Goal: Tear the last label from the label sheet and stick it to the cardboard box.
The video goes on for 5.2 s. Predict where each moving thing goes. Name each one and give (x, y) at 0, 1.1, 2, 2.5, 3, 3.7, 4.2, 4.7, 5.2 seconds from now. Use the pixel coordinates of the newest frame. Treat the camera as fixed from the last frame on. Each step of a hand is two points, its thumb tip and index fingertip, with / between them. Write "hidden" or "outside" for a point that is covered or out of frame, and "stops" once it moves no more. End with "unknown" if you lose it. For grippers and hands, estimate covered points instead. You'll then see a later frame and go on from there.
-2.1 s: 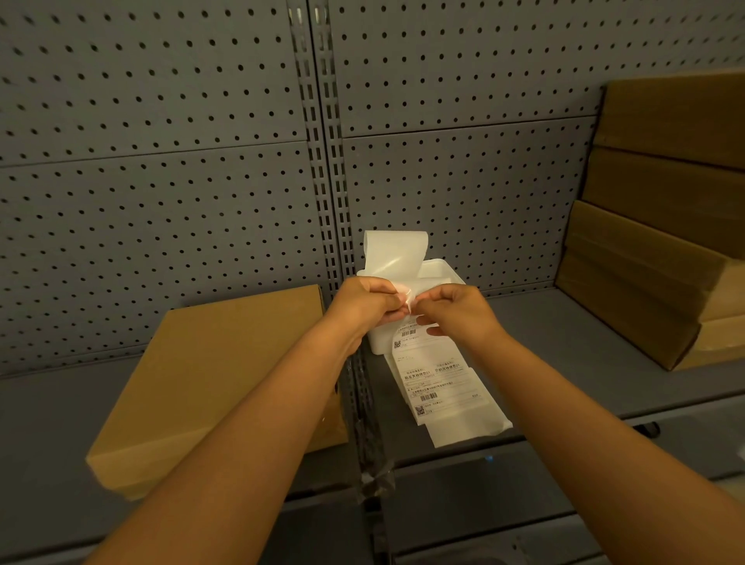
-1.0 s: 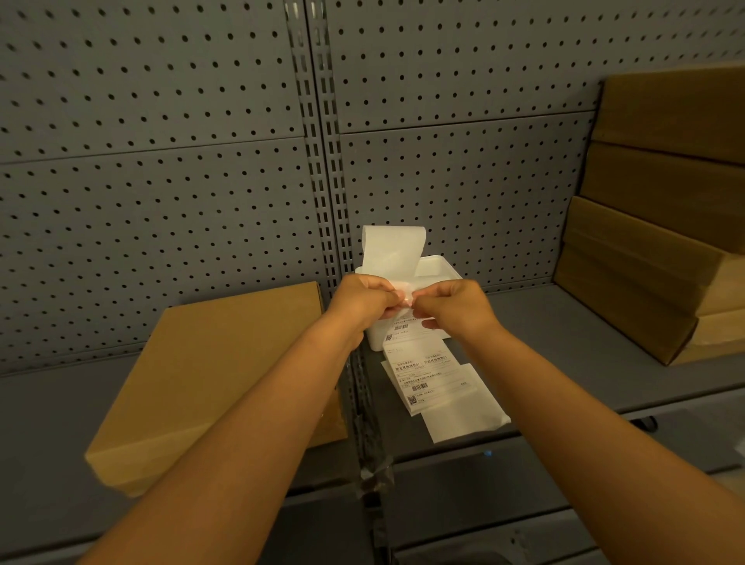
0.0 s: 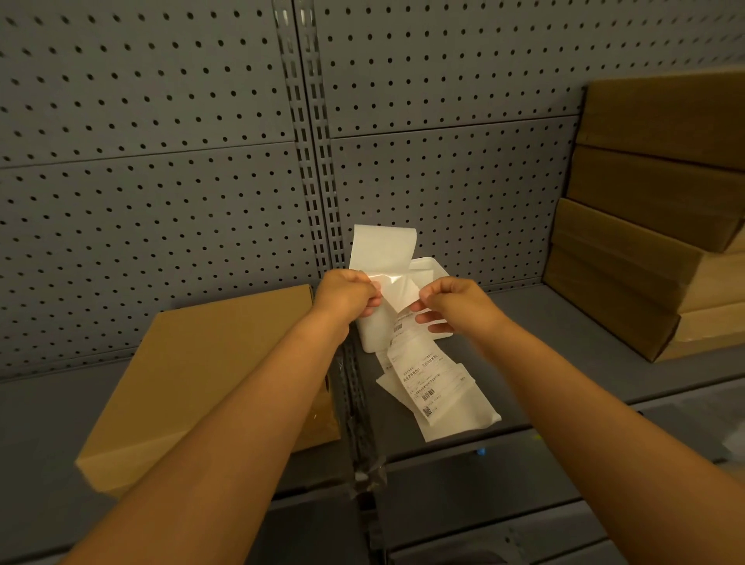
white shipping label: (406, 305) (454, 312) (482, 324) (408, 318) (349, 293) (262, 284) (209, 295) (219, 332) (226, 340)
long white label sheet: (406, 345) (405, 334) (410, 334) (393, 331) stops
left hand: (377, 287)/(376, 283) (337, 291)/(345, 292) (385, 303)/(384, 302) (410, 302)/(393, 291) (330, 280)/(323, 281) (219, 283)/(219, 283) (163, 293)/(161, 293) (182, 337)/(179, 341) (192, 341)/(186, 349)
right hand: (421, 294)/(417, 298) (502, 315)/(495, 319) (499, 289)/(489, 295) (422, 272)/(415, 278) (375, 269)/(375, 279) (309, 277)/(306, 285) (256, 289)/(253, 299) (259, 320)/(263, 326) (262, 328)/(269, 332)

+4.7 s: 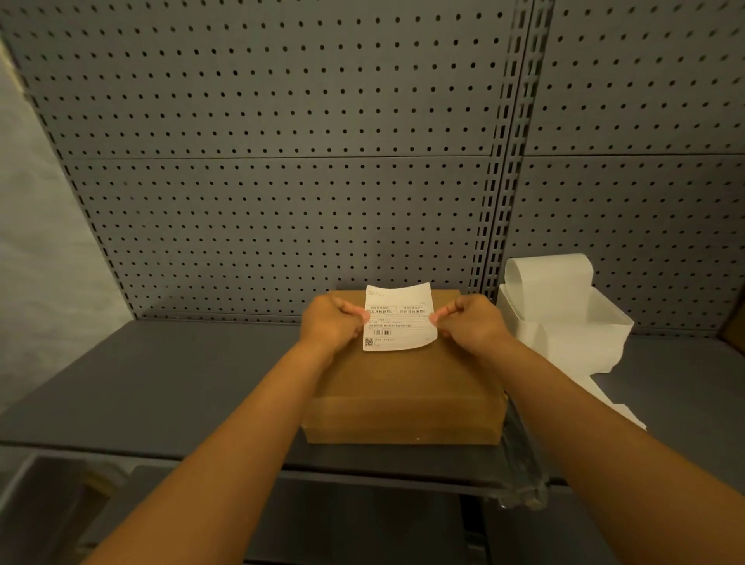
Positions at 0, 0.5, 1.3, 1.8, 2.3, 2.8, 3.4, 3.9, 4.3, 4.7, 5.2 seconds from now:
left hand: (366, 316)/(367, 319) (368, 321)/(365, 327) (366, 326)/(356, 327) (372, 330)/(357, 326) (383, 316)/(394, 310) (389, 328)/(397, 316) (371, 317)/(368, 322) (390, 335)/(395, 315) (372, 348)/(377, 332) (363, 351)/(367, 341) (361, 343)/(367, 344)
right hand: (432, 315)/(436, 321) (429, 323)/(435, 328) (427, 327)/(435, 328) (427, 329)/(438, 324) (422, 315)/(416, 309) (409, 328)/(400, 315) (420, 320)/(421, 322) (400, 336)/(396, 317) (410, 346)/(406, 326) (426, 353)/(420, 347) (439, 343)/(430, 349)

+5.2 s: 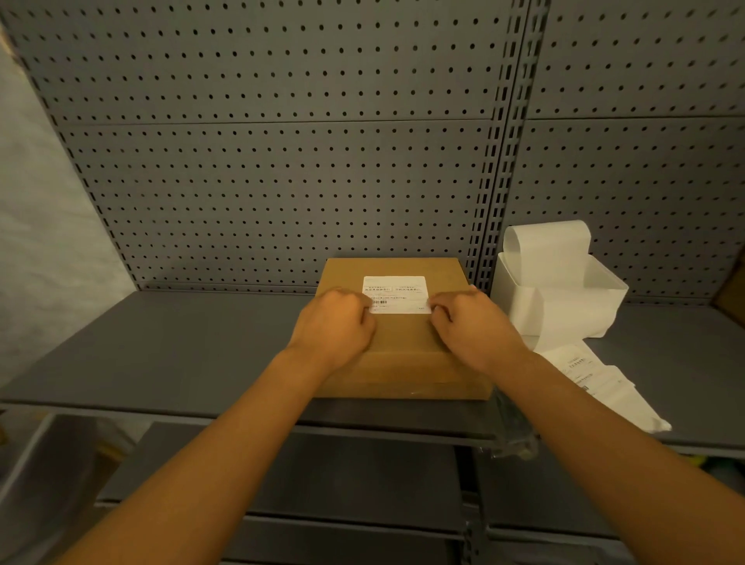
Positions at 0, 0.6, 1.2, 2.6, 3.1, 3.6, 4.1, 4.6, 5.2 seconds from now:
left hand: (362, 307)/(367, 308) (381, 300)/(372, 283) (380, 306)/(368, 292) (386, 298)/(383, 280) (390, 329)/(383, 297) (389, 324)/(355, 317) (388, 310)/(368, 278) (371, 294)/(343, 270) (342, 299)/(333, 302)
right hand: (437, 306)/(428, 314) (399, 294)/(392, 276) (375, 293)/(361, 277) (396, 302)/(395, 278) (397, 328)/(402, 303) (421, 322)/(434, 318) (404, 309)/(417, 280) (405, 301)/(431, 271) (449, 302)/(469, 301)

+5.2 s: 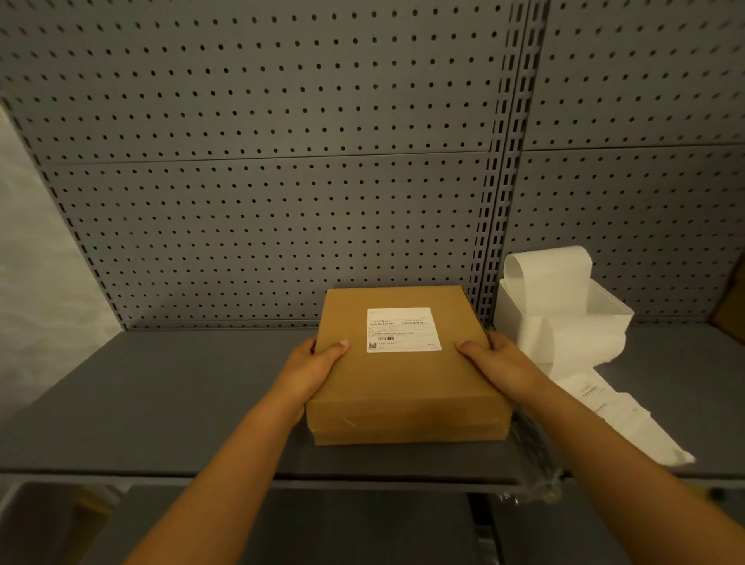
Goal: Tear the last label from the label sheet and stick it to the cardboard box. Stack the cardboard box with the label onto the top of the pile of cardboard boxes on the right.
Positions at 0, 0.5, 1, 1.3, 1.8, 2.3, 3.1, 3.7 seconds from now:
white shipping label: (403, 330) (395, 267) (506, 164) (669, 104) outside outside outside outside
flat brown cardboard box: (404, 362) (392, 289) (506, 185) (694, 124) outside outside outside outside
left hand: (348, 338)/(336, 340) (324, 283)/(302, 260) (412, 184)/(366, 154) (558, 144)/(494, 107) outside outside outside outside
right hand: (457, 336)/(475, 332) (467, 289)/(493, 261) (610, 203)/(650, 165) outside outside outside outside outside

